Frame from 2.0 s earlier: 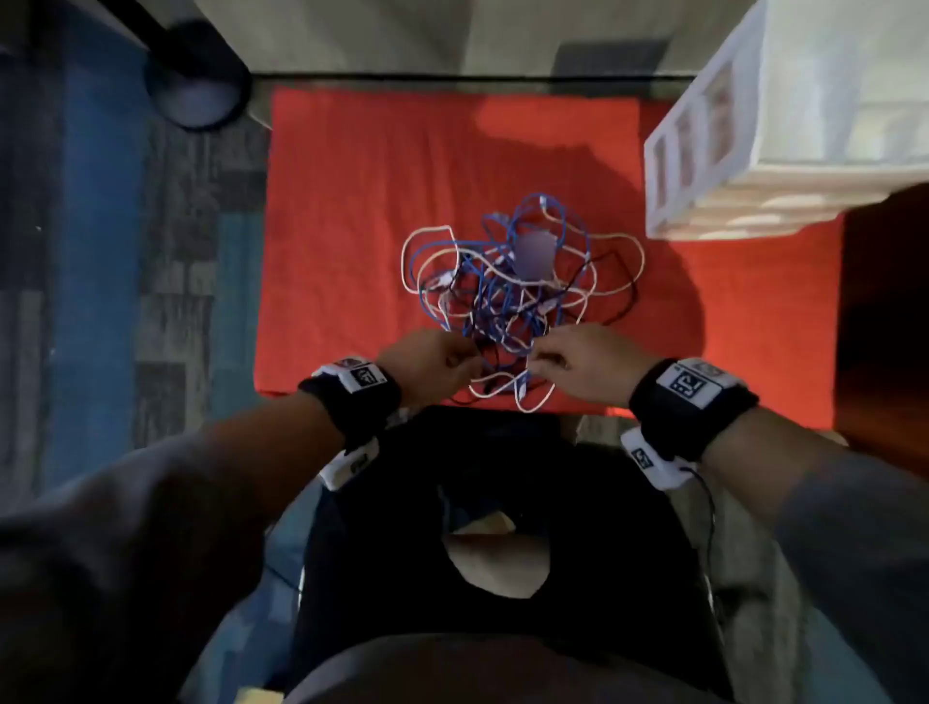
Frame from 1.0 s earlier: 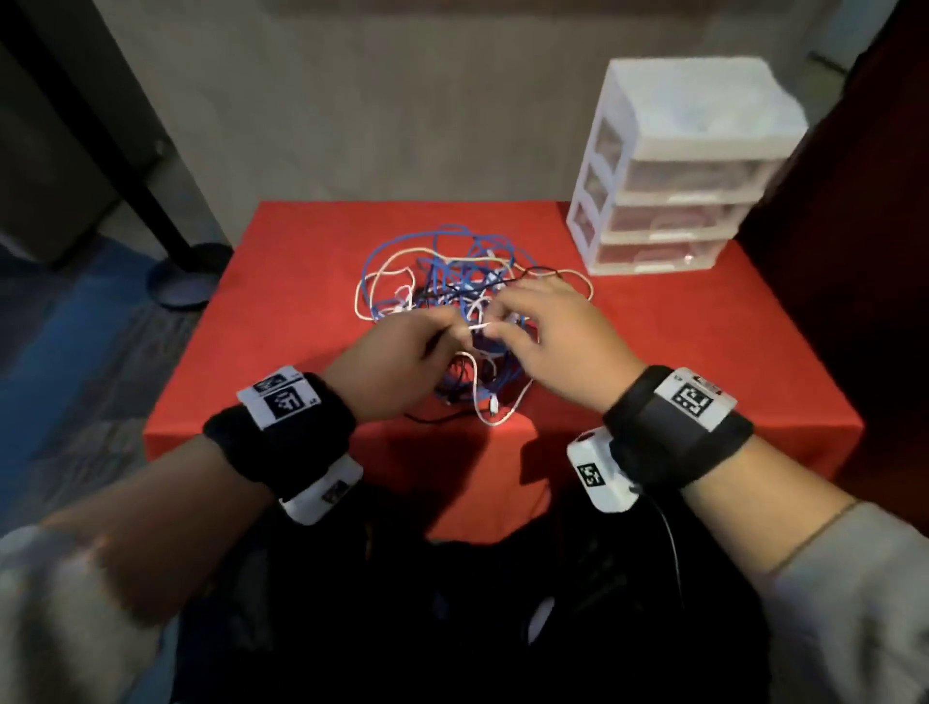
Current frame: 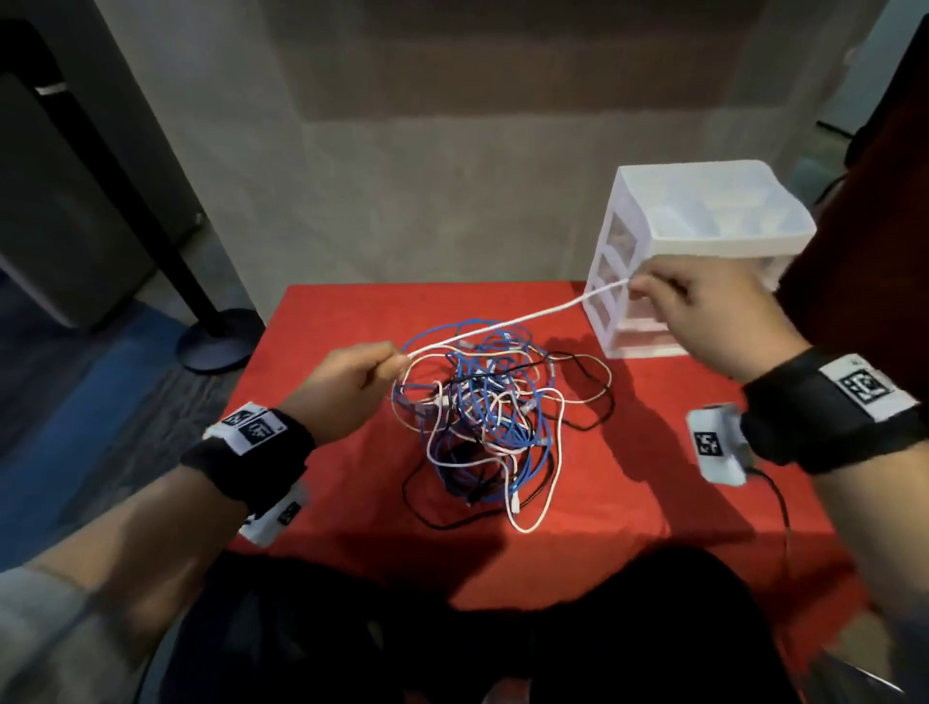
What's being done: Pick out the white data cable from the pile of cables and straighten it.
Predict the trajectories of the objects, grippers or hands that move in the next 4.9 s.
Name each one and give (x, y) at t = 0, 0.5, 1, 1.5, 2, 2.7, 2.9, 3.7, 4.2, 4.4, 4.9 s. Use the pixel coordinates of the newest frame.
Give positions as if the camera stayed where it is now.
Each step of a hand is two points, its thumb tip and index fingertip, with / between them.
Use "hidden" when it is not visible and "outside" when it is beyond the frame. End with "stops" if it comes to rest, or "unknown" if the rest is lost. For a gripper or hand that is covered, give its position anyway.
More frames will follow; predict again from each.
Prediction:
thin white data cable: (472, 334) (536, 334) (569, 302) (657, 289) (770, 414) (750, 384) (752, 423) stops
thin white data cable: (441, 354) (441, 354) (441, 354) (441, 354) (441, 354) (512, 431) (461, 381) (522, 425) (494, 369) (529, 374) (531, 339)
left hand: (405, 358)/(393, 383) (496, 338)/(483, 359) (440, 313)/(435, 336) (493, 327)/(491, 346) (589, 418)/(587, 409) (471, 464)/(472, 464) (472, 430)/(477, 423) (556, 383)/(530, 402) (459, 369)/(451, 399) (512, 368)/(505, 397) (442, 358)/(423, 386)
right hand: (639, 278)/(638, 299) (538, 323)/(533, 332) (658, 320)/(660, 276) (635, 267)/(625, 290) (742, 317)/(728, 303) (686, 448)/(693, 425) (629, 430)/(654, 375) (544, 390)/(549, 396) (634, 353)/(637, 374) (543, 397)/(537, 374) (660, 314)/(645, 341)

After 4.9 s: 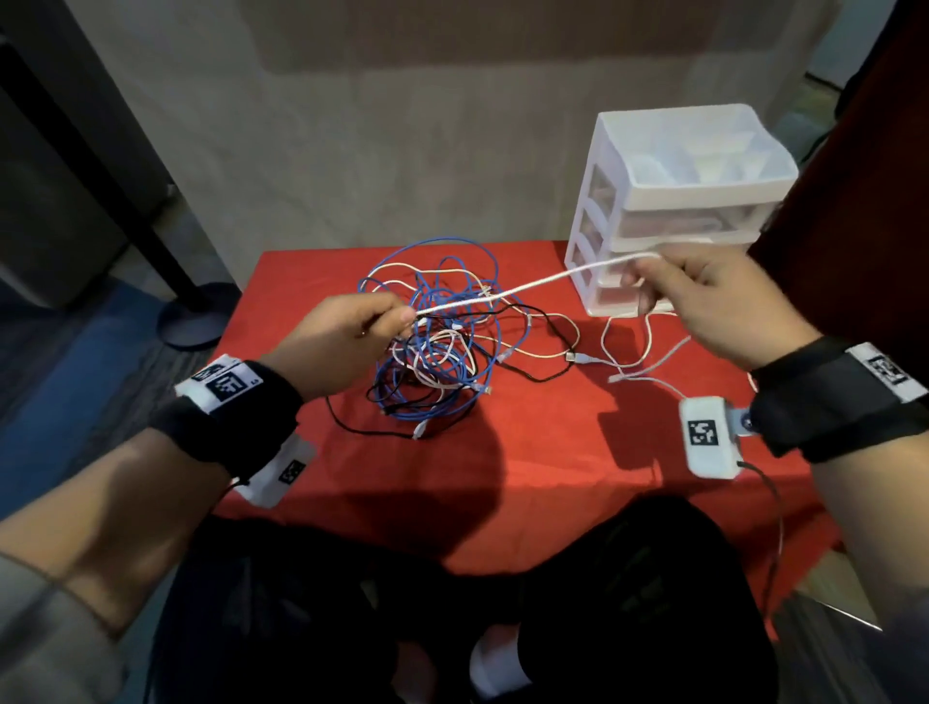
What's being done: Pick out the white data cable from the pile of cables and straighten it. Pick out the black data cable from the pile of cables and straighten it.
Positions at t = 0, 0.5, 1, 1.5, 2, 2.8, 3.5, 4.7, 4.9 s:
thin white data cable: (508, 292) (508, 306) (545, 260) (536, 236) (686, 229) (707, 401) (688, 400) (743, 369) (743, 369)
black data cable: (501, 312) (501, 312) (501, 312) (501, 312) (501, 312) (501, 312) (501, 312) (482, 362) (496, 379)
left hand: (415, 311)/(397, 341) (491, 307)/(478, 331) (413, 279)/(415, 305) (507, 271)/(513, 287) (493, 320)/(505, 317) (491, 402)/(492, 387) (445, 415)/(420, 412) (496, 401)/(491, 407) (490, 391)/(488, 396)
right hand: (636, 258)/(621, 288) (511, 312)/(516, 335) (621, 257)/(599, 260) (519, 255)/(494, 241) (725, 161)/(715, 184) (646, 333)/(648, 296) (622, 391)/(623, 366) (520, 403)/(508, 379) (519, 370)/(512, 377)

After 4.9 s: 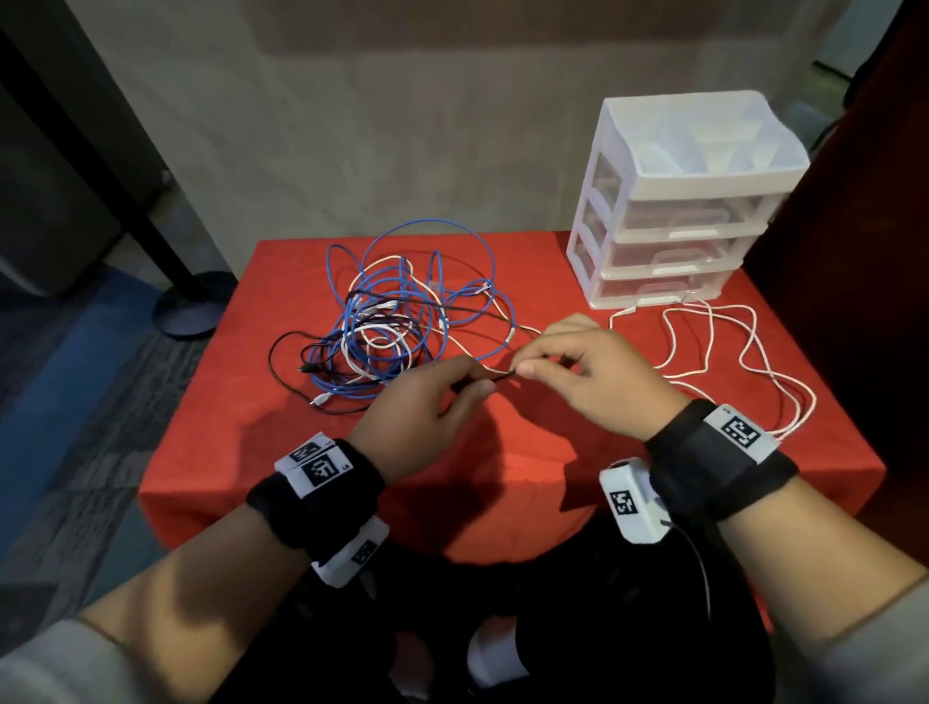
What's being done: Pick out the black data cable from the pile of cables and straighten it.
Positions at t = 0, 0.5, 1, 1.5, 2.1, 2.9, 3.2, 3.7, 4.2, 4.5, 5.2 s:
black data cable: (496, 375) (492, 303) (481, 313) (498, 337) (511, 294) (508, 269) (515, 283) (532, 319) (592, 281) (558, 332) (648, 228)
left hand: (489, 386)/(488, 392) (435, 344)/(439, 348) (358, 304)/(360, 314) (504, 341)/(512, 334) (332, 253)/(326, 225) (491, 301)/(470, 334) (494, 324)/(486, 342) (417, 325)/(408, 350) (435, 326)/(427, 349) (422, 311)/(417, 330) (399, 352)/(389, 363)
right hand: (519, 365)/(512, 373) (565, 343)/(564, 336) (578, 339)/(588, 352) (511, 345)/(512, 359) (581, 308)/(584, 327) (495, 340)/(502, 238) (502, 318)/(507, 253) (618, 323)/(619, 316) (636, 263)/(621, 292) (601, 328)/(614, 271) (709, 202)/(693, 217)

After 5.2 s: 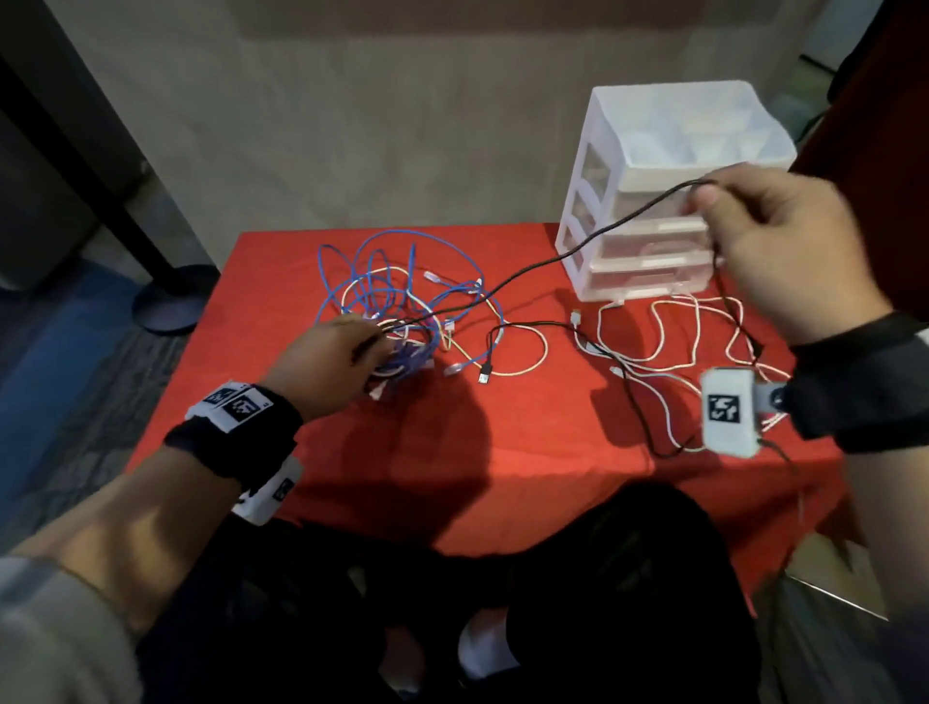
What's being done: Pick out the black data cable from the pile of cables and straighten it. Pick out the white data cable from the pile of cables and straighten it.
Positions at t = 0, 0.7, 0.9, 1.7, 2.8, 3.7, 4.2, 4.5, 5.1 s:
black data cable: (639, 218) (529, 322) (539, 310) (614, 349) (594, 348) stops
cream white data cable: (472, 337) (472, 337) (472, 337) (498, 349) (483, 245) (612, 180) (602, 259) (722, 243) (708, 343)
left hand: (386, 346)/(376, 357) (465, 346)/(464, 346) (466, 343)/(465, 351) (520, 390)/(518, 382) (420, 274)/(422, 283) (373, 316)/(371, 333) (518, 270)/(530, 273) (503, 297)/(509, 286) (393, 355)/(396, 359)
right hand: (699, 192)/(683, 207) (514, 342)/(500, 292) (510, 312)/(498, 315) (633, 394)/(634, 364) (571, 225)/(575, 201) (835, 76)/(789, 130) (552, 271)/(541, 233) (661, 223)/(655, 244) (678, 402)/(655, 298)

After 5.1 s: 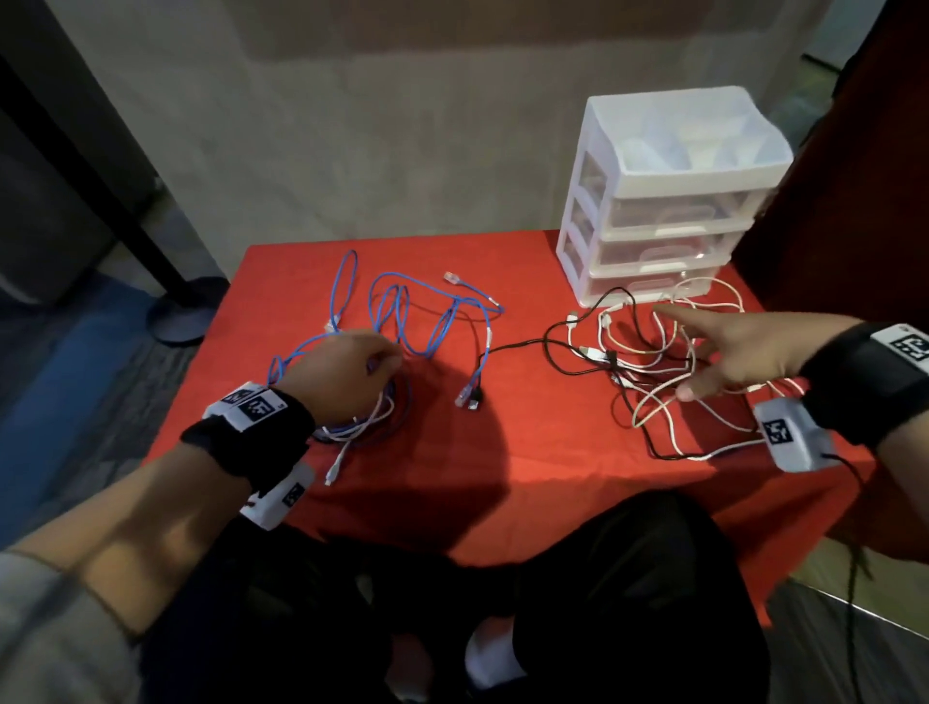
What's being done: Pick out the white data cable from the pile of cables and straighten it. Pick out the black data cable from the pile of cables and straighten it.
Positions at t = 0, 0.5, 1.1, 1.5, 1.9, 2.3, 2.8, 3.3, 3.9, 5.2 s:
cream white data cable: (690, 348) (680, 405) stops
thick white data cable: (363, 418) (363, 418) (359, 375) (427, 356) (446, 284) (426, 261) (470, 258) (515, 154) (479, 267) (640, 347)
left hand: (394, 363)/(397, 367) (291, 355)/(294, 376) (403, 412)/(403, 404) (429, 378)/(420, 393) (394, 305)/(386, 315) (347, 260)/(357, 279) (438, 289)/(450, 300) (379, 279)/(386, 308) (424, 337)/(418, 348) (351, 379)/(355, 387)
right hand: (678, 407)/(654, 303) (607, 377)/(620, 333) (414, 433)/(396, 414) (500, 283)/(485, 307) (692, 175)/(669, 198) (609, 305)/(615, 300) (495, 243)/(500, 278) (599, 216)/(592, 220) (497, 237)/(482, 256) (663, 339)/(649, 305)

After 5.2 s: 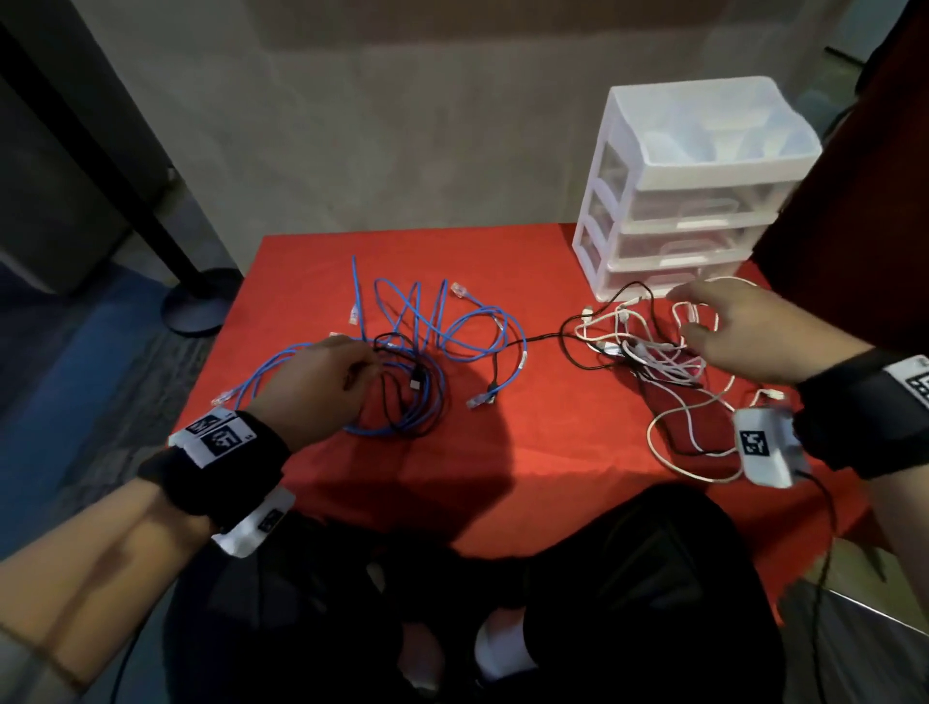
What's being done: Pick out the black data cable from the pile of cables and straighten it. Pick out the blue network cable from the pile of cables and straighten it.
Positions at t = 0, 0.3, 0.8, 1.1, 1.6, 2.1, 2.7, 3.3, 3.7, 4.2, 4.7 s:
black data cable: (602, 345) (602, 345) (602, 345) (602, 345) (602, 345) (602, 345) (602, 345) (602, 345) (582, 343) (601, 357) (597, 360)
black data cable: (406, 377) (400, 386) (442, 320) (570, 224) (770, 118) (656, 325) (657, 334) stops
blue network cable: (443, 322) (443, 322) (443, 322) (443, 322) (443, 322) (443, 322) (443, 322) (418, 324) (413, 323) (413, 325) (408, 336)
left hand: (370, 369)/(373, 377) (391, 428)/(399, 418) (431, 312)/(435, 325) (389, 321)/(390, 342) (535, 314)/(549, 299) (442, 404)/(432, 402) (380, 420)/(385, 401) (448, 407)/(446, 390) (421, 398)/(419, 384) (424, 399)/(419, 379) (450, 410)/(461, 402)
right hand: (685, 333)/(670, 299) (572, 354)/(562, 341) (507, 289)/(503, 316) (699, 148)/(675, 191) outside/(922, 37) (682, 325)/(703, 273) (487, 402)/(500, 372) (491, 418)/(489, 386) (467, 431)/(470, 415) (601, 392)/(629, 410) (487, 431)/(486, 371)

